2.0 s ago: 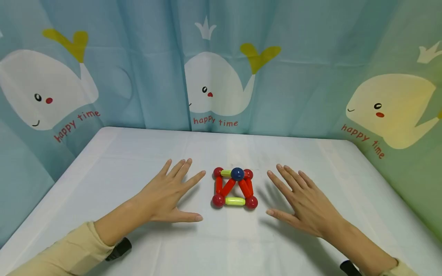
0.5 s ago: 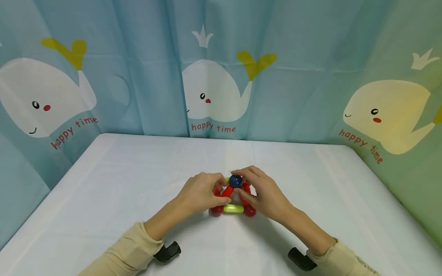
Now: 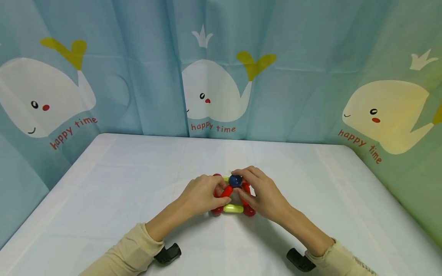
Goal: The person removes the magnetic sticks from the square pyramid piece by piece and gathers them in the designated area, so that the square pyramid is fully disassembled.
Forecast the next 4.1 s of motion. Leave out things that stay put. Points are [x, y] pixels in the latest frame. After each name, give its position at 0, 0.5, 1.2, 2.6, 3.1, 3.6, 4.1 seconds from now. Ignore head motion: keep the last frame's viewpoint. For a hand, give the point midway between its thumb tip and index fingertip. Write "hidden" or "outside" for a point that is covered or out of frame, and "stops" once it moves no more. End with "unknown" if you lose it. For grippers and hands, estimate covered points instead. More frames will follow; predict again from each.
red magnetic stick: [227, 192] [225, 192] [222, 193] [220, 199] stops
yellow-green magnetic stick: [226, 179] [226, 179] [226, 180] [222, 184] [218, 184] [218, 178] [216, 177]
left hand: [235, 195] [234, 196] [231, 197] [232, 186] [232, 186] [230, 183] [228, 180]

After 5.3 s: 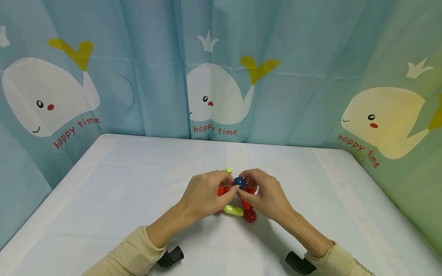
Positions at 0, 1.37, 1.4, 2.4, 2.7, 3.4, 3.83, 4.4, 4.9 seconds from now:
magnetic stick-and-ball pyramid frame: [236, 199] [238, 197] [238, 197] [228, 192] [228, 191] [228, 190] [228, 190] [221, 185] [211, 180]
blue magnetic ball: [240, 183] [247, 184] [247, 184] [241, 191] [242, 191] [254, 183] [264, 179] [266, 186] [254, 191]
red magnetic stick: [246, 202] [245, 201] [244, 201] [231, 199] [231, 199] [230, 197] [229, 196] [219, 188] [211, 187]
red magnetic stick: [224, 191] [224, 183] [224, 182] [213, 174] [213, 174] [215, 172] [214, 171] [207, 165] [202, 161]
yellow-green magnetic stick: [229, 171] [235, 171] [235, 171] [234, 168] [233, 168] [234, 166] [234, 166] [229, 162] [224, 162]
left hand: [242, 188] [232, 203] [232, 202] [242, 204] [243, 202] [239, 200] [238, 199] [230, 192] [247, 193]
right hand: [247, 186] [254, 187] [254, 187] [247, 194] [247, 194] [261, 184] [270, 181] [272, 189] [261, 194]

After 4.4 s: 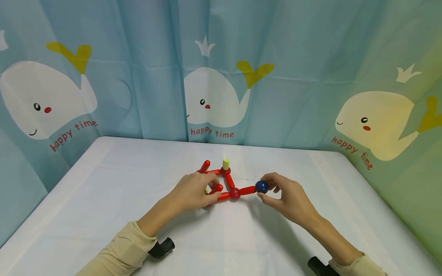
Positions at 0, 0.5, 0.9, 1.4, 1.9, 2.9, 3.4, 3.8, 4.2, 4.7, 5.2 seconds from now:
magnetic stick-and-ball pyramid frame: [218, 186] [208, 182] stops
blue magnetic ball: [262, 187] [253, 192] [253, 196] [248, 195] [251, 194] [298, 169] [310, 173] [311, 174] [301, 170] stops
red magnetic stick: [215, 189] [208, 188] [201, 188] [201, 187] [201, 188] [198, 188] stops
left hand: [227, 193] [243, 194] [248, 195] [246, 197] [247, 198] [245, 197] stops
right hand: [268, 190] [257, 195] [255, 197] [254, 197] [256, 197] [306, 170] [318, 175] [320, 175] [322, 175] [319, 175] [312, 173]

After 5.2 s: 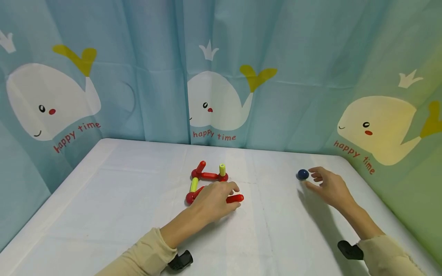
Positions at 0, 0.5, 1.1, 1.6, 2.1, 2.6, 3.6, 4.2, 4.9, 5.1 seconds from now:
magnetic stick-and-ball pyramid frame: [208, 186] [213, 190] [213, 190] [212, 189] [227, 190] [242, 194] [243, 189] [243, 184] stops
red magnetic stick: [199, 192] [201, 191] [203, 190] [204, 190] [211, 191] [216, 198] [218, 195] [218, 190] stops
red magnetic stick: [200, 167] [202, 165] [202, 165] [202, 166] [218, 169] [234, 171] [236, 170] [235, 166] stops
yellow-green magnetic stick: [222, 170] [223, 169] [223, 169] [223, 169] [240, 172] [255, 175] [258, 174] [256, 169] stops
left hand: [247, 198] [235, 188] [220, 193] [215, 194] [221, 194] [221, 200] [223, 197] [222, 192] stops
right hand: [314, 177] [285, 181] [252, 195] [247, 201] [267, 205] [285, 209] [236, 204] [237, 199] stops

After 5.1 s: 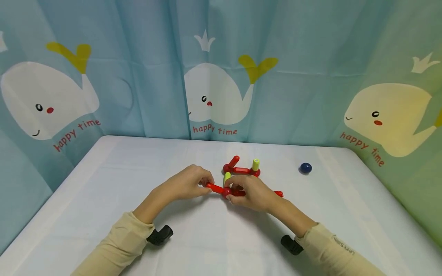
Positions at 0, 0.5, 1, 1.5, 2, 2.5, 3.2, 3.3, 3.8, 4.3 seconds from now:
magnetic stick-and-ball pyramid frame: [242, 180] [243, 181] [243, 180] [243, 181] [242, 182] [237, 189] [241, 196] [242, 196] [247, 197] [251, 195]
red magnetic stick: [215, 189] [187, 169] [168, 161] [165, 165] stops
red magnetic stick: [233, 162] [235, 161] [234, 162] [235, 162] [234, 163] [227, 169] [223, 175] [221, 177] [214, 188] [216, 195]
yellow-green magnetic stick: [256, 165] [257, 164] [256, 165] [256, 166] [256, 166] [249, 169] stops
left hand: [219, 190] [192, 172] [173, 163] [170, 168] [182, 164] [225, 172] [235, 177] [232, 178] [220, 191] [220, 198]
right hand: [235, 194] [237, 195] [236, 195] [236, 195] [236, 196] [234, 206] [241, 217] [243, 217] [257, 218] [264, 216]

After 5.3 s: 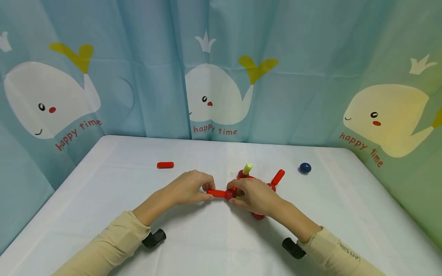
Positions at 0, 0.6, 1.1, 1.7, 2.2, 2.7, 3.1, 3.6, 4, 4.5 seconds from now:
red magnetic stick: [217, 193] [217, 196] [190, 185] [164, 173] stops
yellow-green magnetic stick: [247, 169] [247, 170] [249, 169] [248, 170] [248, 170] [248, 170] [230, 173] [230, 181] [232, 182] [222, 188]
left hand: [220, 196] [220, 199] [193, 189] [169, 176] [167, 176] [172, 173] [202, 181] [235, 184] [245, 185] [231, 189]
right hand: [238, 198] [238, 201] [241, 199] [241, 199] [240, 199] [239, 200] [242, 210] [252, 220] [256, 222] [263, 222]

